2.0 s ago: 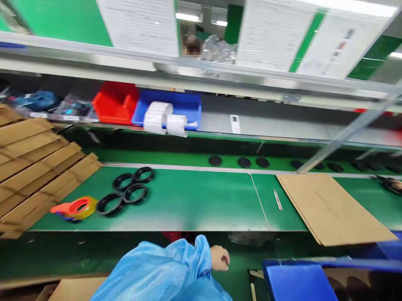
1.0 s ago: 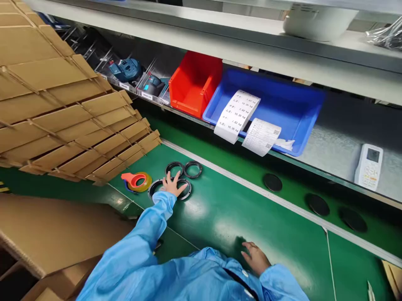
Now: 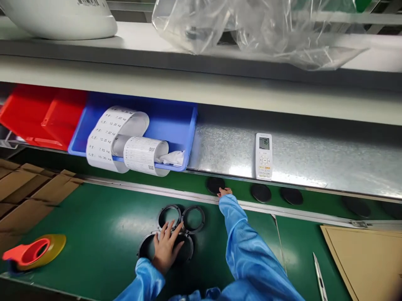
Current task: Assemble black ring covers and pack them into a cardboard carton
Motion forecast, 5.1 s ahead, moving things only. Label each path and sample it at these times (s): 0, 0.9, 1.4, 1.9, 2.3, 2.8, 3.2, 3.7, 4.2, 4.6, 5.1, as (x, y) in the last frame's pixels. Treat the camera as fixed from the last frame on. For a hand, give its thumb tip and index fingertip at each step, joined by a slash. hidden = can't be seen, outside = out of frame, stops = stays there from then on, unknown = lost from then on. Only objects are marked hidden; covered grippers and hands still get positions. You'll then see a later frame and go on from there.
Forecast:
black plastic ring: (181, 247) hidden hidden hidden (185, 262) stops
round black louvered cover: (215, 185) outside outside outside outside (183, 259) (184, 260) (189, 262) stops
round black louvered cover: (261, 193) (261, 193) (261, 193) (261, 193) (261, 193) (261, 193) (261, 193) (248, 191) (237, 190) (160, 288) outside
left hand: (178, 242)/(181, 226) outside/(156, 263) outside/(165, 287) outside/(172, 292) (161, 290)/(181, 286) (135, 293)/(144, 290) (140, 290)/(146, 286) (153, 283)/(157, 275) (158, 288)/(163, 280) outside/(152, 265) outside/(144, 280)
right hand: (219, 183)/(220, 186) outside/(158, 295) outside outside outside/(161, 286) (174, 283)/(178, 245) (169, 278)/(173, 248) (257, 193)/(262, 193) (239, 189)/(245, 195) (177, 299)/(181, 298) outside

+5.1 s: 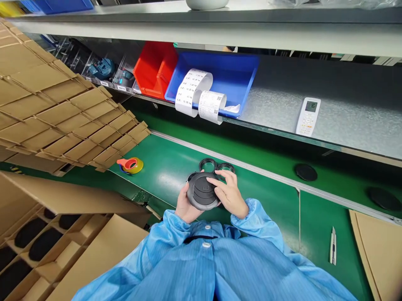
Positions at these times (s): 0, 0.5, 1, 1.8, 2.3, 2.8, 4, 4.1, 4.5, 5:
round black louvered cover: (205, 191) (207, 193) (207, 192) (212, 192) (211, 197) (212, 195) (224, 169) (224, 169) (228, 171) (228, 171)
left hand: (191, 183)/(203, 173) (195, 182)/(210, 175) (193, 179)/(211, 175) (196, 179)/(217, 181) (196, 187)/(212, 175) (199, 181)/(215, 178) (193, 191)/(195, 191) (195, 190)/(196, 191) (197, 184)/(199, 186) (211, 182)/(210, 182)
right hand: (215, 188)/(207, 182) (222, 186)/(208, 185) (226, 180)/(210, 182) (231, 180)/(217, 181) (235, 180)/(227, 177) (231, 181)/(226, 181) (216, 171)/(222, 158) (216, 166)/(221, 155) (260, 158)/(267, 154) unknown

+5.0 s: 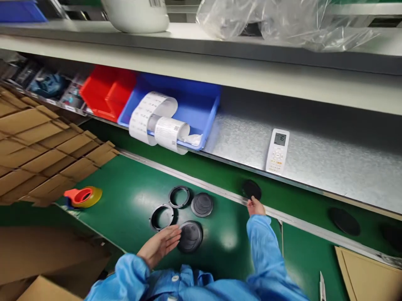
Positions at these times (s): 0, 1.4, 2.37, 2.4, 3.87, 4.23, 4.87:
round black louvered cover: hidden (154, 270) (141, 264) (142, 261) (160, 219) stops
round black louvered cover: (344, 221) (344, 221) (344, 221) (344, 221) (344, 221) (324, 209) (247, 188)
left hand: (174, 228)/(177, 224) (125, 263)/(155, 252) (124, 251)/(143, 251) (124, 250)/(142, 250) (138, 240)/(145, 226) unknown

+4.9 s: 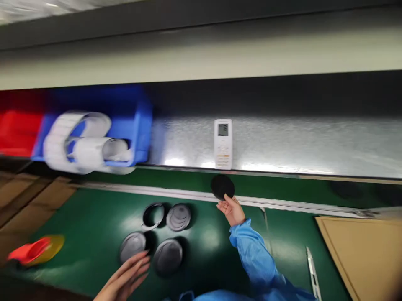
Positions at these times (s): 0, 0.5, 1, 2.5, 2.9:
round black louvered cover: (222, 186) (92, 282) outside outside (161, 214)
left hand: (140, 264)/(140, 246) outside/(65, 282) outside (77, 293)/(117, 289) (78, 293)/(96, 289)
right hand: (224, 193)/(225, 196) outside outside outside (140, 236)/(147, 208)

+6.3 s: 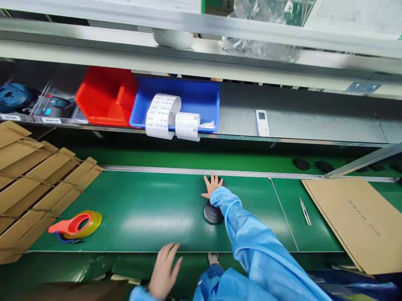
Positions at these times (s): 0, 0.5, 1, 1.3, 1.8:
black plastic ring: (213, 214) (223, 212) outside hidden hidden
black plastic ring: hidden (222, 188) (181, 237) outside outside
round black louvered cover: (213, 212) (223, 212) outside hidden hidden
round black louvered cover: hidden (221, 188) (181, 236) outside outside
left hand: (178, 260)/(182, 244) (230, 226)/(225, 203) outside unknown
right hand: (203, 198)/(205, 178) (217, 194)/(217, 179) (179, 249)/(170, 223) outside outside

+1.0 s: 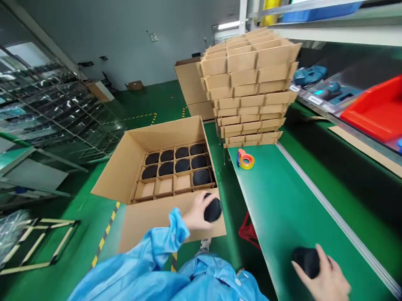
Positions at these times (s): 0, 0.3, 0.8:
black plastic ring: (212, 208) (159, 182) (165, 187)
black plastic ring: (307, 263) (185, 190) (181, 184)
round black louvered cover: (212, 208) (159, 182) (165, 187)
round black louvered cover: (307, 262) (185, 190) (181, 184)
left hand: (210, 228)/(214, 196) (161, 191)/(161, 174) (168, 190)/(169, 180)
right hand: (280, 253)/(300, 233) (179, 205)/(181, 181) (175, 188)/(178, 177)

